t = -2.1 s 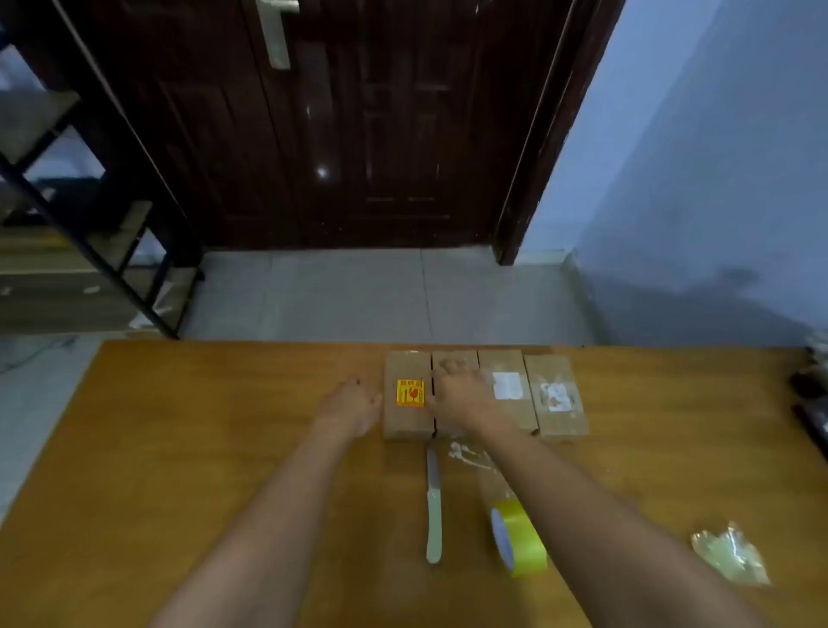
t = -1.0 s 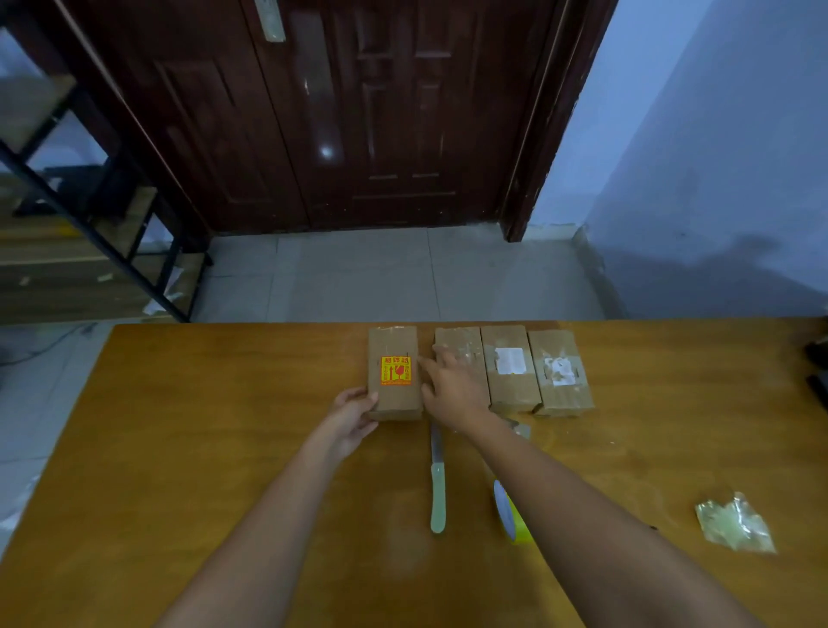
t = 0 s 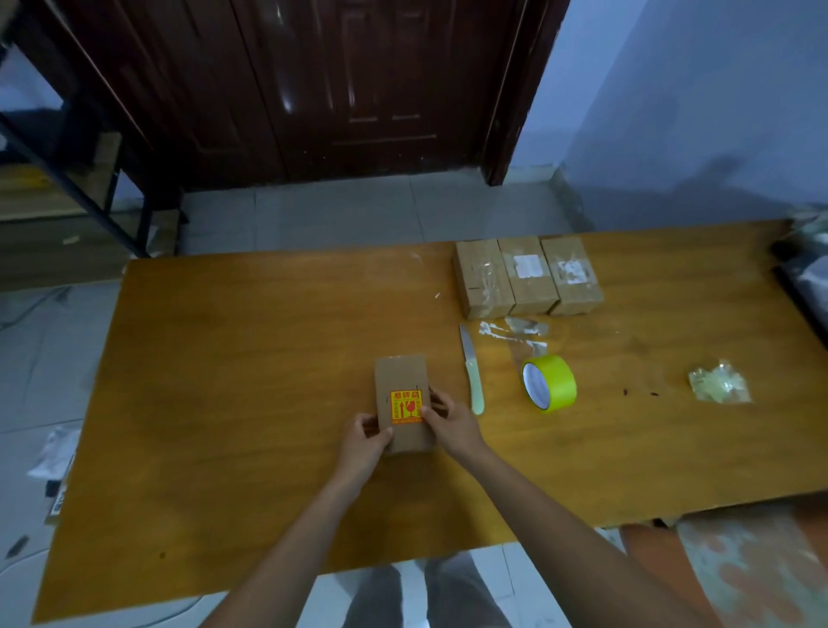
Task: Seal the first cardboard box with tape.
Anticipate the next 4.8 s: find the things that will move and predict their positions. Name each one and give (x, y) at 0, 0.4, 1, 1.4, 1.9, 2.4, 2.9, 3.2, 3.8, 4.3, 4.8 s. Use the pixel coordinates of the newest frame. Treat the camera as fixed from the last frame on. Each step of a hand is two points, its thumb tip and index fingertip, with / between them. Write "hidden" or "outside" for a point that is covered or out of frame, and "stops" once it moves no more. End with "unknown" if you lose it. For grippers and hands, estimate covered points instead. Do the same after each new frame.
yellow roll of packing tape: (550, 383) (549, 380) (555, 370) (551, 372) (569, 380) (551, 414) (492, 409) (466, 386) (460, 388) stops
left hand: (391, 429)/(379, 422) (398, 389)/(387, 373) (508, 370)/(515, 377) (520, 338)/(526, 345) (514, 368)/(508, 357) (487, 437)/(482, 421) (374, 418)/(370, 404) (365, 397)/(362, 385) (367, 395)/(366, 385) (403, 411)/(386, 394) (442, 426)/(388, 385)
right hand: (422, 404)/(429, 384) (545, 350)/(569, 343) (544, 352)/(560, 374) (544, 366)/(564, 386) (560, 379)/(590, 390) (537, 419)/(570, 419) (470, 419)/(503, 419) (442, 392)/(478, 387) (438, 390)/(476, 391) (435, 393)/(474, 390) (441, 389)/(471, 390)

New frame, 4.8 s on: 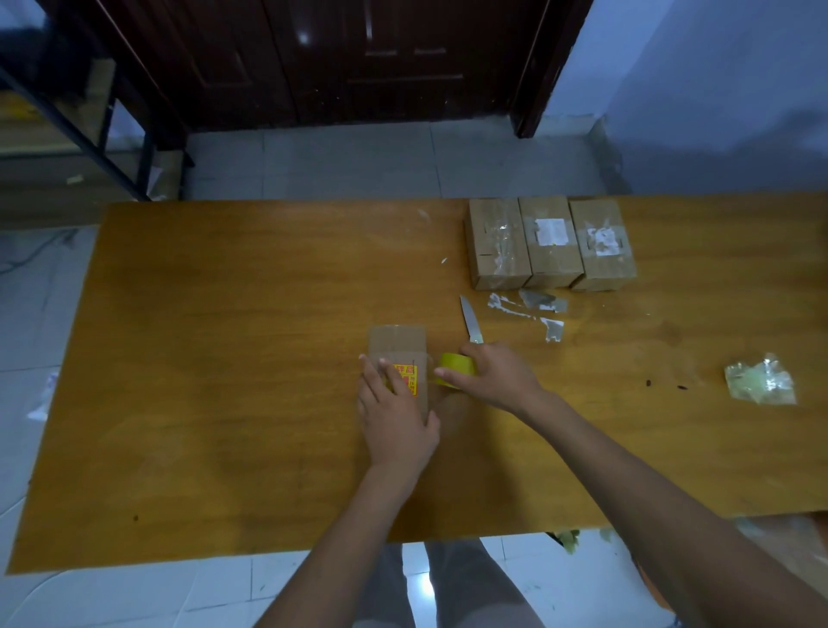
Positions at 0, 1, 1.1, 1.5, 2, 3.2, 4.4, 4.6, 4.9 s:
cardboard box with yellow and red sticker: (400, 375) (341, 385) (348, 386) (348, 389) (315, 397) (311, 395) (300, 395) stops
yellow roll of packing tape: (457, 370) (409, 374) (410, 374) (409, 374) (446, 383) (407, 372) stops
knife with pale green handle: (475, 330) (475, 330) (475, 330) (475, 330) (475, 330) (479, 345) (336, 412) stops
left hand: (435, 407)/(378, 359) (360, 379)/(301, 355) (349, 347)/(312, 336) (359, 330)/(351, 344) (328, 334)/(318, 351) (304, 350)/(287, 340) (290, 359)/(274, 347) stops
right hand: (436, 369)/(470, 371) (428, 389)/(423, 360) (427, 390)/(423, 360) (431, 390)/(426, 360) (482, 409)/(458, 366) (493, 355)/(504, 346) (330, 436)/(344, 427) (328, 435)/(339, 434) (328, 436)/(340, 443)

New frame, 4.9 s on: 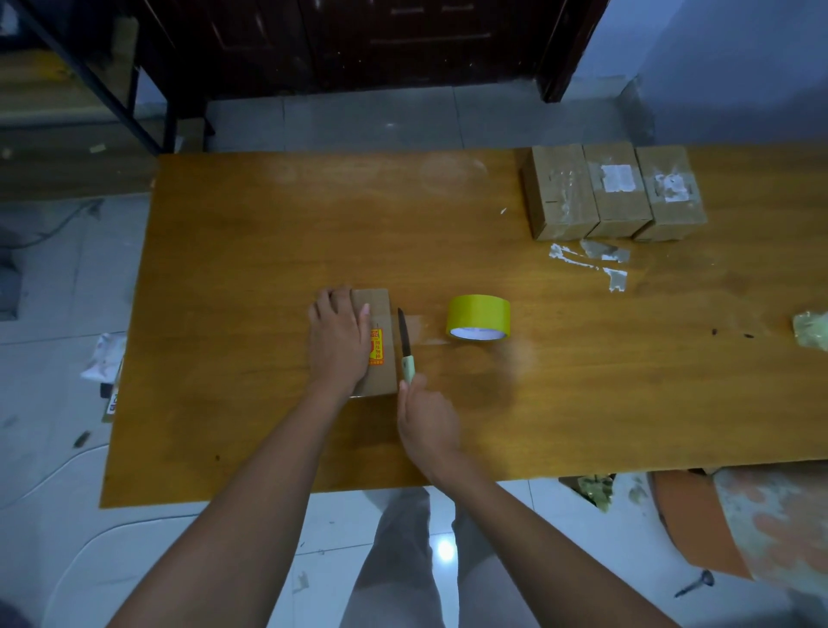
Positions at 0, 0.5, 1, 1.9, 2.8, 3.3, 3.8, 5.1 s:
cardboard box with yellow and red sticker: (370, 342) (370, 342) (369, 344) (370, 344) (355, 343) (351, 341) (347, 342) (532, 252)
knife with pale green handle: (408, 359) (407, 361) (409, 365) (407, 389) (551, 317) stops
left hand: (363, 306)/(344, 294) (363, 305)/(343, 293) (363, 306)/(345, 293) (362, 305)/(344, 294) (337, 301)/(328, 291) (334, 301)/(327, 292) (331, 301)/(324, 292) (505, 212)/(499, 233)
right hand: (402, 379)/(411, 388) (402, 380)/(409, 388) (403, 384)/(410, 392) (400, 407)/(406, 417) (560, 313)/(591, 293) (348, 372)/(371, 324) (340, 364)/(378, 310) (583, 216)/(565, 245)

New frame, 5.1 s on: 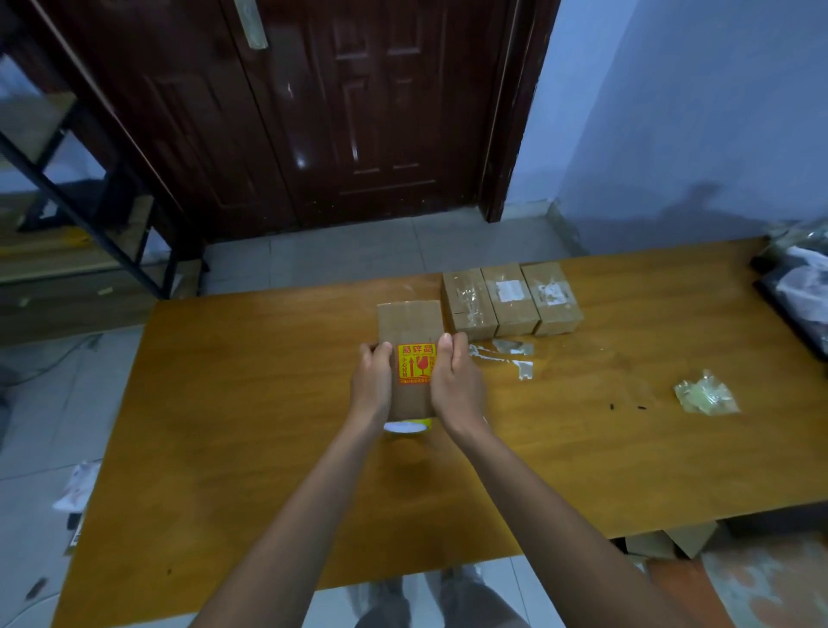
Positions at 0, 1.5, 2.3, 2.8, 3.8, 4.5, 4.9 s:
cardboard box with yellow and red sticker: (413, 360) (406, 356) (333, 383) (335, 360) (384, 356) stops
yellow roll of packing tape: (408, 425) (408, 425) (408, 425) (403, 418) (387, 448) (395, 413) (416, 406)
left hand: (391, 333)/(393, 347) (389, 331)/(387, 344) (292, 367)/(316, 378) (306, 340)/(316, 355) (359, 443)/(379, 425) (332, 446)/(335, 442) (329, 439)/(336, 431)
right hand: (443, 332)/(440, 352) (406, 340)/(427, 351) (441, 361)/(438, 376) (382, 409)/(412, 415) (367, 450)/(389, 447) (376, 390)/(418, 395) (398, 385)/(439, 392)

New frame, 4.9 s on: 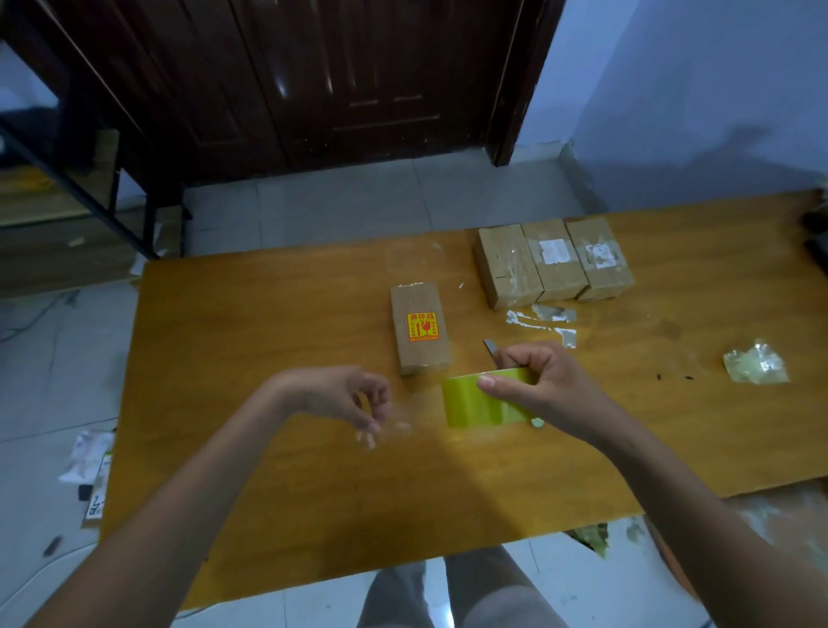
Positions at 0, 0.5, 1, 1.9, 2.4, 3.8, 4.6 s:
cardboard box with yellow and red sticker: (420, 328) (420, 328) (420, 328) (420, 328) (420, 328) (413, 353) (424, 347)
yellow roll of packing tape: (489, 399) (533, 312) (491, 294) (481, 298) (479, 303) (429, 297) (426, 279)
left hand: (378, 428)/(385, 419) (405, 360)/(406, 356) (385, 327)/(385, 325) (387, 332)/(388, 332) (392, 335)/(387, 337) (433, 367)/(405, 381) (445, 363)/(411, 374)
right hand: (481, 381)/(528, 388) (511, 318)/(537, 331) (477, 299)/(501, 313) (467, 303)/(494, 313) (468, 309)/(488, 319) (439, 329)/(450, 306) (434, 298)/(442, 279)

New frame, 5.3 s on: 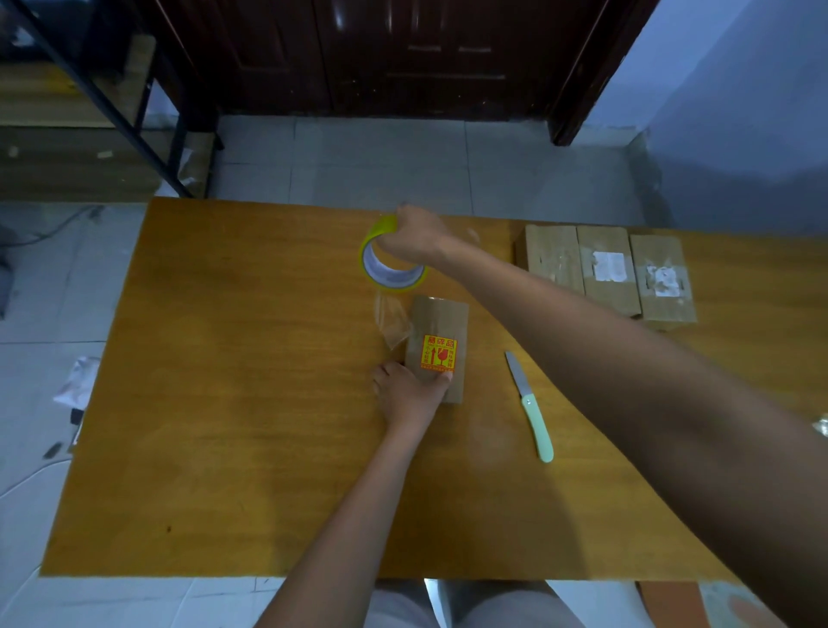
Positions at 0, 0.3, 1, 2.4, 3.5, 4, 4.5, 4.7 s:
cardboard box with yellow and red sticker: (437, 351) (437, 350) (446, 383) (446, 383) (446, 383) (446, 383) (433, 402) (435, 401)
yellow roll of packing tape: (395, 254) (394, 257) (415, 245) (570, 390) (500, 378) (485, 374) stops
left hand: (449, 373)/(396, 370) (446, 372)/(396, 371) (398, 339)/(408, 353) (445, 403)/(438, 361) (387, 400)/(376, 389) (381, 401)/(373, 393) (462, 425)/(401, 403) (476, 442)/(397, 403)
right hand: (386, 239)/(397, 238) (387, 239)/(395, 233) (424, 240)/(437, 230) (586, 405)/(585, 386) (523, 393)/(521, 377) (506, 385)/(502, 367) stops

